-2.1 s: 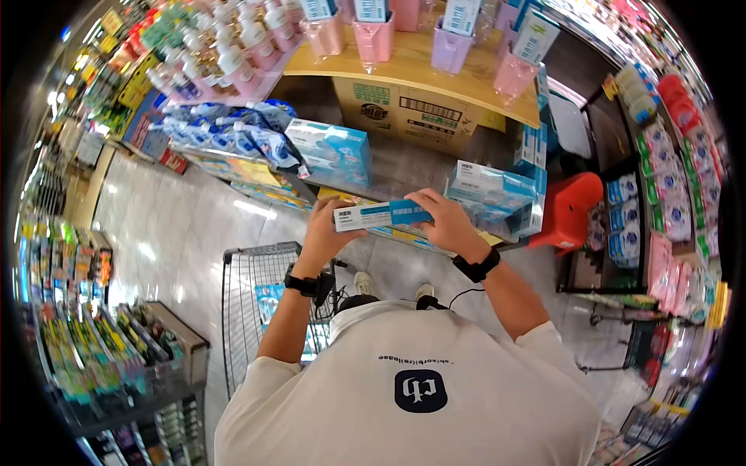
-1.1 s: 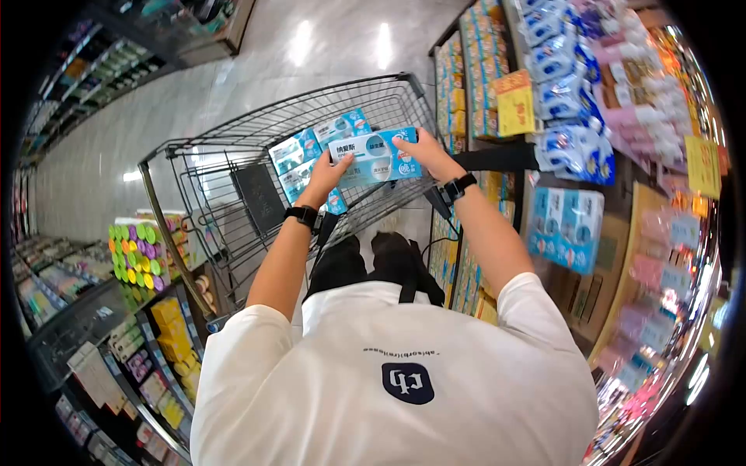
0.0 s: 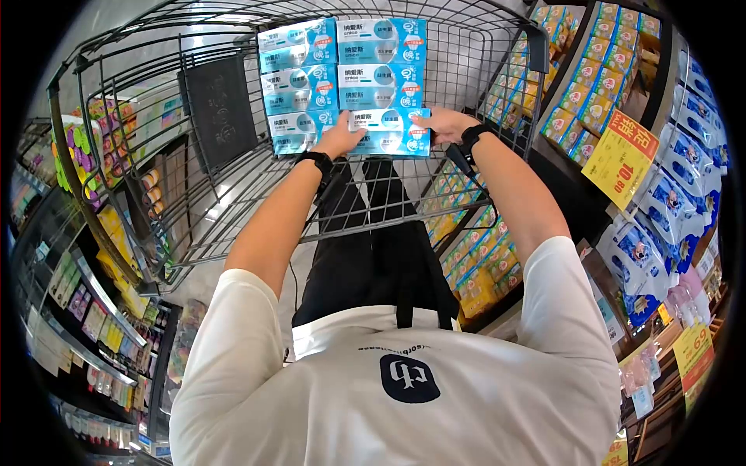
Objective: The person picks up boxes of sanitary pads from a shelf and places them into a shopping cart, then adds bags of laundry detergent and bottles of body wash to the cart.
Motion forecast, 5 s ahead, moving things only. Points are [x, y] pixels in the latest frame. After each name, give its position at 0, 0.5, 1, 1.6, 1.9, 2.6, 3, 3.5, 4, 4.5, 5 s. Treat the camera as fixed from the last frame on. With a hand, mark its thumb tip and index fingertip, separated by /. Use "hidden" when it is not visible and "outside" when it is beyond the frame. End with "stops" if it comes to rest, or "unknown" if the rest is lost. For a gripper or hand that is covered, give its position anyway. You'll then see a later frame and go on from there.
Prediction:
blue and white toothpaste multipack: [389, 132] [383, 134] [381, 132] [378, 131] [380, 132] [445, 118] [442, 122] [462, 123] stops
wire shopping cart: [297, 122] [297, 122] [297, 122] [297, 122] [297, 122] [297, 122] [297, 122] [297, 122] [282, 112] [291, 138] [289, 113]
left hand: [364, 127]/[344, 108] [363, 129]/[343, 108] [354, 134]/[340, 107] [347, 125]/[340, 112] [356, 131]/[343, 112] [439, 140]/[439, 135] [402, 130]/[402, 126] [257, 233]/[247, 223] [222, 229]/[224, 236] [262, 281]/[253, 275] [259, 273]/[244, 265]
right hand: [410, 116]/[413, 120] [403, 118]/[408, 115] [407, 135]/[407, 107] [406, 137]/[413, 109] [409, 131]/[415, 103] [434, 83]/[431, 71] [446, 92]/[433, 79] [461, 151]/[460, 138] [467, 197]/[466, 201] [468, 284]/[480, 272] [481, 293]/[477, 288]

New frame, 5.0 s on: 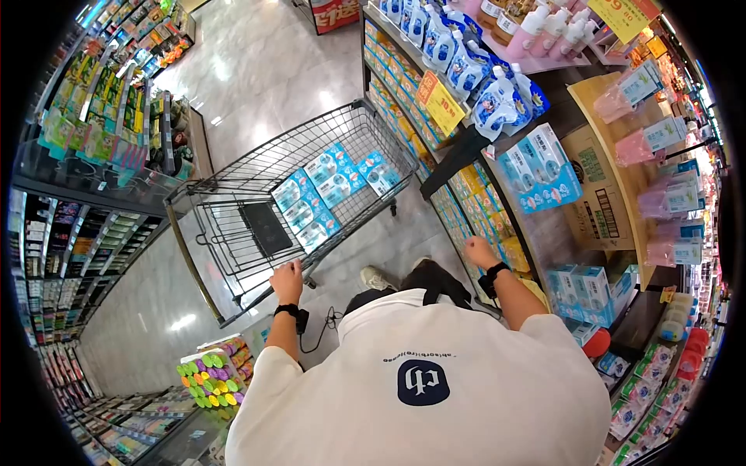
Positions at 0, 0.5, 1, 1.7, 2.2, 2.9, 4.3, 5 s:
blue and white toothpaste multipack: [379, 172] [379, 172] [379, 177] [370, 133] stops
wire shopping cart: [297, 207] [301, 201] [301, 201] [301, 201] [316, 148] [299, 164] stops
pink cup with toothpaste box: [674, 250] [674, 250] [674, 250] [674, 250] [674, 250] [674, 250] [669, 298] [572, 178]
left hand: [297, 257]/[294, 268] [323, 183]/[324, 190] [379, 201]/[382, 200] [368, 175]/[371, 177] [322, 161]/[324, 163] [503, 201]/[506, 203] [646, 296]/[671, 272] [538, 209]/[554, 144]
right hand: [465, 239]/[464, 241] [384, 149]/[383, 147] [381, 175]/[386, 179] [382, 164]/[381, 163] [399, 140]/[399, 137] [551, 294]/[556, 284] [652, 312]/[673, 302] [538, 201]/[573, 165]

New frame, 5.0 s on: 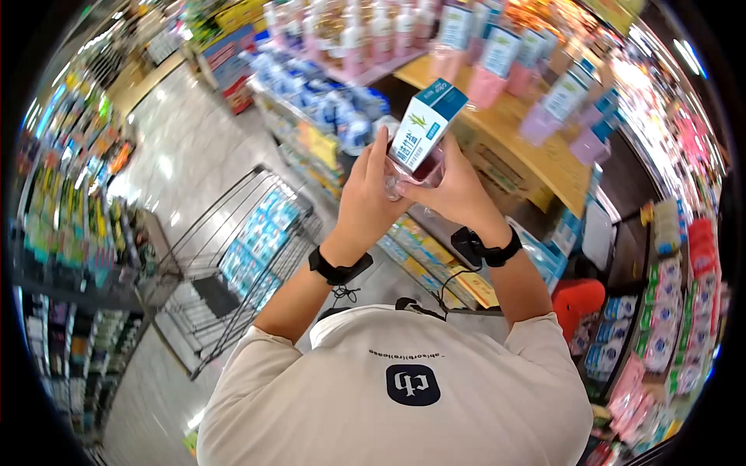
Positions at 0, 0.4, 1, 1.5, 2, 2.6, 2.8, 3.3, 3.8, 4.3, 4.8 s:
pink cup with toothpaste box: [422, 140] [247, 234] [229, 244] [274, 262] [277, 268] [275, 268] [277, 261] [270, 250] [279, 253] [286, 225] [288, 224]
left hand: [413, 187]/[382, 126] [254, 249]/[223, 206] [240, 250]/[223, 235] [275, 268]/[266, 256] [271, 274]/[267, 265] [265, 265]/[268, 262] [264, 256]/[267, 255] [260, 243]/[268, 244] [278, 252]/[279, 246] [286, 229]/[288, 223] [290, 224]/[289, 220]
right hand: [403, 182]/[417, 128] [258, 247]/[235, 212] [242, 241]/[228, 226] [280, 258]/[275, 254] [283, 258]/[276, 254] [280, 258]/[281, 256] [283, 257]/[282, 255] [274, 250]/[267, 245] [283, 243]/[279, 246] [268, 219]/[277, 219] [271, 221]/[282, 216]

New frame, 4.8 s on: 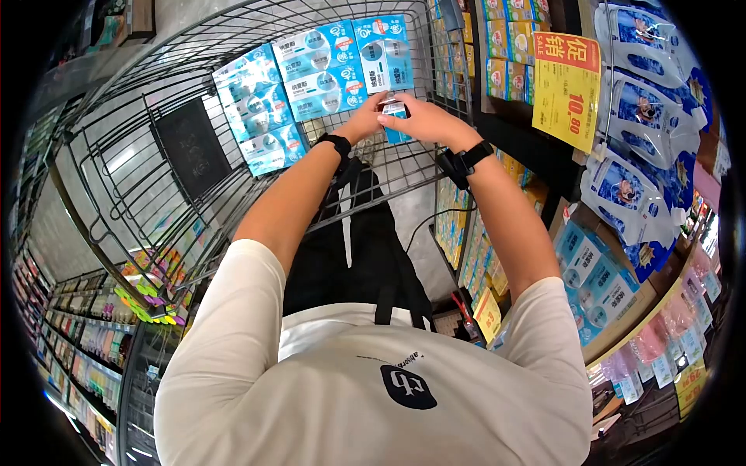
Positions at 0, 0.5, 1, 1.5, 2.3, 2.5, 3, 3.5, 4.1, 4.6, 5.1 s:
wire shopping cart: [256, 130] [256, 130] [256, 130] [256, 130] [256, 130] [256, 130] [256, 130] [256, 130] [241, 136] [245, 79] [284, 31]
pink cup with toothpaste box: [395, 119] [388, 124] [371, 135] [338, 138] [340, 136] [339, 139] [341, 144] [377, 78] stops
left hand: [393, 109]/[390, 89] [384, 128]/[380, 99] [364, 122]/[367, 112] [329, 150]/[326, 134] [324, 145]/[327, 127] [324, 149]/[328, 133] [326, 153]/[328, 138] [254, 215]/[248, 201] [261, 241]/[241, 230] [269, 206]/[252, 210] [277, 170]/[247, 157]
right hand: [381, 118]/[396, 99] [384, 127]/[391, 104] [367, 150]/[371, 115] [356, 132]/[351, 114] [372, 143]/[365, 116] [374, 142]/[362, 123] [369, 140]/[359, 124] [381, 168]/[385, 144] [408, 154]/[412, 140] [455, 256]/[461, 244] [511, 356]/[518, 347]

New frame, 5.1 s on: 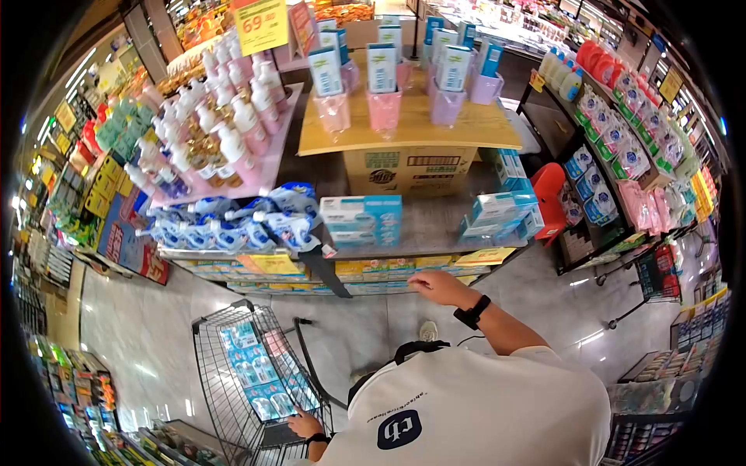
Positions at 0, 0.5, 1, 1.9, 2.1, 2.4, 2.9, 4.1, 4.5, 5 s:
wire shopping cart: [259, 379] [271, 413] [271, 413] [271, 413] [271, 413] [271, 413] [271, 413] [271, 413] [271, 413] [252, 410]
purple cup with toothpaste box: [450, 86] [450, 86] [445, 86] [350, 258] [301, 316] [243, 393] [250, 413] [265, 413] stops
left hand: [295, 403]/[292, 413] [345, 264]/[340, 252] [462, 116]/[440, 80] [379, 282]/[335, 259] [332, 348]/[285, 343] [268, 419]/[239, 424] [253, 416]/[250, 425] [261, 425]/[261, 428] outside [287, 438]/[274, 436]
right hand: [418, 286]/[414, 278] [476, 134]/[478, 120] [453, 93]/[455, 80] [377, 284]/[358, 240] [323, 354]/[298, 321] [264, 420]/[238, 395] [251, 420]/[247, 413] [259, 409]/[256, 405] [259, 386]/[254, 381] [328, 333]/[321, 327]

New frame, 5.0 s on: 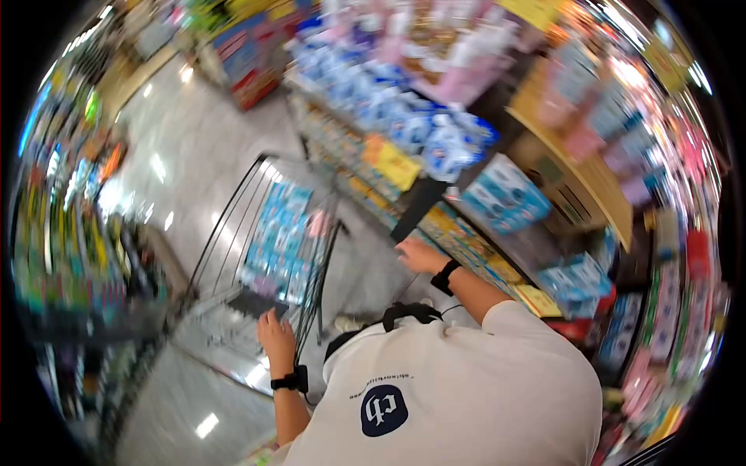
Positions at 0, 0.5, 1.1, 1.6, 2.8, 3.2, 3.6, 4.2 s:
pale pink cup with toothpaste box: [564, 90] [564, 90] [564, 90] [564, 90] [569, 122] [472, 161] [283, 241] [243, 259]
left hand: [285, 319]/[274, 308] [433, 235]/[432, 227] [525, 162]/[527, 155] [512, 129]/[518, 117] [575, 162]/[558, 109] [494, 212]/[453, 151] [313, 268]/[264, 243] [255, 260]/[249, 266]
right hand: [402, 256]/[399, 246] [558, 230]/[554, 223] [580, 203]/[579, 196] [566, 153]/[574, 143] [579, 144]/[589, 120] [489, 173]/[480, 141] [288, 244]/[281, 219] [240, 257]/[242, 257]

